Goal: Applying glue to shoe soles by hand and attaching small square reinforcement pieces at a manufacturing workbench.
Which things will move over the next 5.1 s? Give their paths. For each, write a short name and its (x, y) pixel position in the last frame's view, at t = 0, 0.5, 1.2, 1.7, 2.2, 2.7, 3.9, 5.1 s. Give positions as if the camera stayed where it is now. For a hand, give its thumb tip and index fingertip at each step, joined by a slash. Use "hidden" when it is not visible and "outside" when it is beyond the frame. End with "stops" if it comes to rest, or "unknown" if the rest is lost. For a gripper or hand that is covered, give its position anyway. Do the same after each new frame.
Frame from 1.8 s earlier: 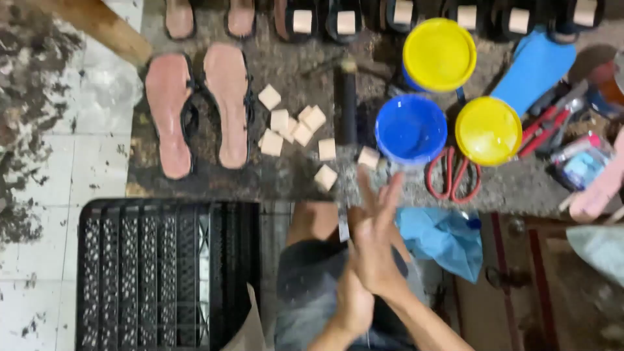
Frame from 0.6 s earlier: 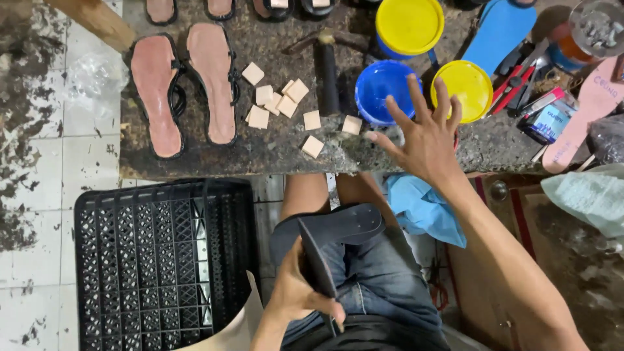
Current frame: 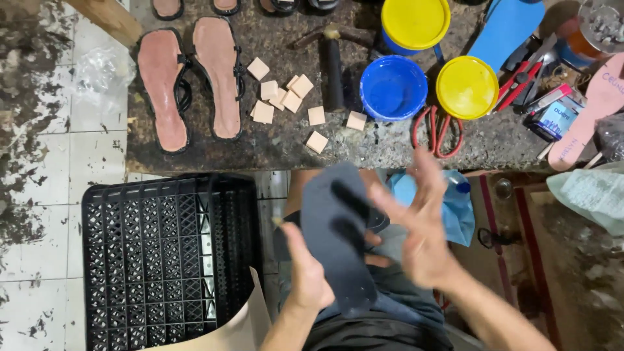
black shoe sole: (337, 237) (346, 230) (351, 238) (343, 243) (339, 257) (344, 248) (324, 223) (348, 216)
left hand: (286, 227)/(347, 212) (315, 252)/(339, 208) (332, 258)/(341, 218) (287, 270)/(325, 217) (298, 255)/(324, 217) (329, 264)/(337, 210) (290, 229)/(308, 196) (287, 233)/(328, 196)
right hand: (413, 237)/(373, 197) (350, 295)/(352, 205) (356, 283)/(347, 208) (347, 289)/(336, 224) (345, 284)/(323, 236) (366, 212)/(394, 154) (387, 117)/(400, 79) (405, 322)/(336, 257)

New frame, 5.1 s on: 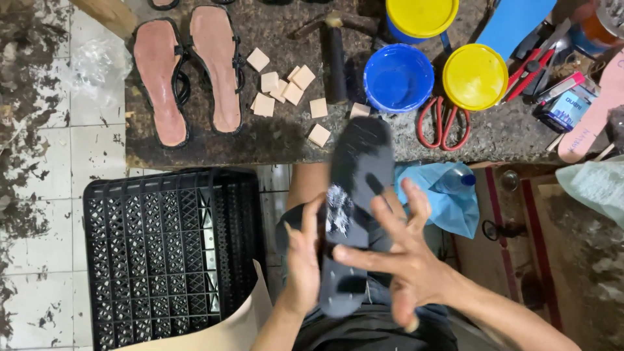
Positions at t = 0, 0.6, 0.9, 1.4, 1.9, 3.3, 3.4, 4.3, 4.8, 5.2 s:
black shoe sole: (353, 214) (364, 202) (381, 224) (359, 196) (362, 190) (364, 199) (361, 196) (306, 216) (332, 268) (341, 281)
left hand: (290, 233)/(333, 193) (283, 240)/(343, 202) (297, 255)/(366, 219) (265, 244)/(342, 190) (264, 234)/(343, 180) (267, 198)/(361, 173) (265, 190)/(355, 169) (322, 258)/(295, 187) (299, 210)/(319, 194) (320, 212)/(341, 198)
right hand: (413, 326)/(341, 258) (355, 330)/(342, 236) (389, 296)/(367, 199) (357, 317)/(348, 211) (365, 337)/(347, 237) (362, 345)/(340, 256) (357, 347)/(332, 257) (394, 117)/(406, 108) (350, 303)/(326, 234) (361, 280)/(339, 210)

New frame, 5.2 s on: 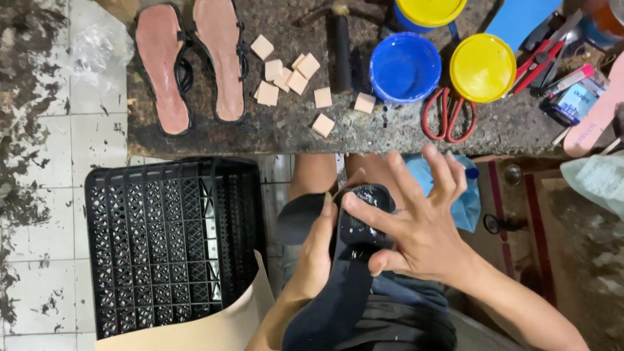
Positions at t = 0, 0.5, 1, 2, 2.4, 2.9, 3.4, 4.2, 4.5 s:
black shoe sole: (347, 273) (338, 269) (340, 270) (300, 248) (296, 243) (314, 261) (330, 269) (325, 243) (328, 244)
small beige square piece: (323, 98) (323, 98) (323, 98) (320, 98) (330, 135) (332, 206) (350, 216) (342, 187) (343, 186)
left hand: (328, 204)/(347, 191) (314, 191)/(352, 168) (325, 195)/(347, 183) (283, 190)/(300, 182) (273, 184)/(299, 174) (293, 194)/(323, 172) (315, 210)/(340, 198) (317, 192)/(348, 179) (316, 192)/(346, 177)
right hand: (370, 272)/(348, 202) (358, 343)/(338, 258) (358, 295)/(340, 226) (330, 101)/(317, 66) (336, 135)/(358, 72) (350, 211)/(366, 143) (347, 214)/(354, 137) (387, 112)/(400, 61) (404, 100)/(421, 75)

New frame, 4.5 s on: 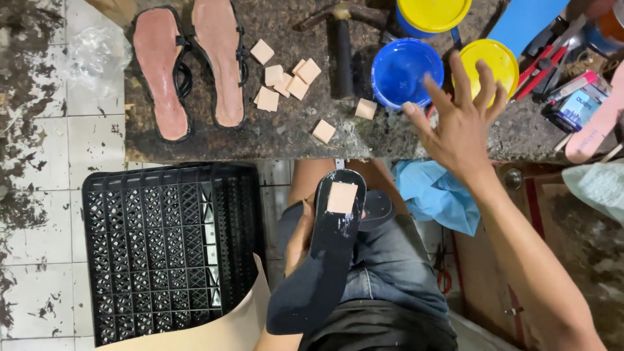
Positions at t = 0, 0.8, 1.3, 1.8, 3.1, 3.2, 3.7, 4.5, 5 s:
black shoe sole: (326, 255) (332, 269) (330, 255) (322, 240) (350, 246) (350, 243) (352, 228) (345, 210) (339, 199)
small beige square piece: (341, 197) (357, 206) (349, 192) (322, 167) (367, 173) (364, 167) (357, 152) (332, 136) (320, 134)
left hand: (314, 203)/(344, 186) (322, 211)/(351, 189) (311, 200)/(339, 180) (295, 183)/(336, 185) (339, 218)/(347, 180) (337, 226)/(336, 189) (338, 197)/(360, 162) (322, 177)/(345, 144) (320, 167)/(333, 136)
right hand: (403, 107)/(420, 82) (362, 265)/(346, 207) (368, 245)/(353, 186) (359, 233)/(355, 194) (366, 297)/(351, 206) (363, 297)/(346, 217) (366, 323)/(348, 221) outside/(333, 264) outside/(318, 282)

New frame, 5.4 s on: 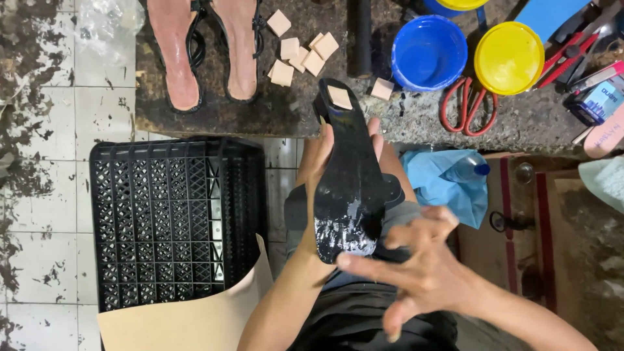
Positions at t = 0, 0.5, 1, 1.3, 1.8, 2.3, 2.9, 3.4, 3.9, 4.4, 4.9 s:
black shoe sole: (349, 174) (356, 170) (349, 165) (354, 175) (323, 219) (299, 65) outside outside outside stops
black shoe sole: (297, 207) (297, 207) (297, 207) (297, 207) (297, 207) (297, 207) (297, 207) (297, 207) (340, 157) (347, 205) (316, 187)
small beige square piece: (339, 97) (368, 86) (353, 83) (370, 92) (394, 194) (334, 128) outside outside outside stops
left hand: (331, 131)/(367, 116) (338, 133)/(392, 125) (332, 130)/(372, 112) (340, 143)/(384, 124) (300, 161)/(341, 163) (296, 93)/(282, 65) outside outside (326, 153)/(325, 140) (338, 233)/(334, 192) (275, 198)/(330, 144)
right hand: (390, 338)/(346, 261) (359, 301)/(344, 210) (353, 315)/(336, 238) (349, 273)/(363, 190) (394, 218)/(430, 118) (340, 160)/(393, 97) (348, 125)/(370, 72) (352, 127)/(368, 78) (352, 203)/(351, 159) (372, 214)/(375, 159) (391, 152)/(410, 97)

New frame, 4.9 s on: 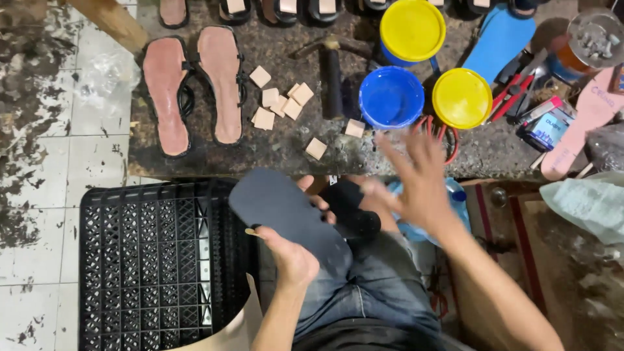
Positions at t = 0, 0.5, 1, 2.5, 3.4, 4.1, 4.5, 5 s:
black shoe sole: (291, 222) (328, 235) (340, 243) (361, 237) (350, 262) (333, 231) (333, 213) (358, 235)
left hand: (256, 234)/(308, 182) (285, 208)/(334, 183) (347, 277)/(325, 219) (363, 274)/(361, 208) (320, 263)/(345, 204) (310, 216)/(345, 214) (303, 221)/(323, 185) (317, 269)/(348, 220)
right hand: (363, 186)/(374, 138) (381, 140)/(389, 128) (346, 285)/(351, 204) (379, 211)/(408, 154) (368, 274)/(355, 200) (373, 123)/(387, 89) (408, 143)/(386, 152) (374, 292)/(363, 200)

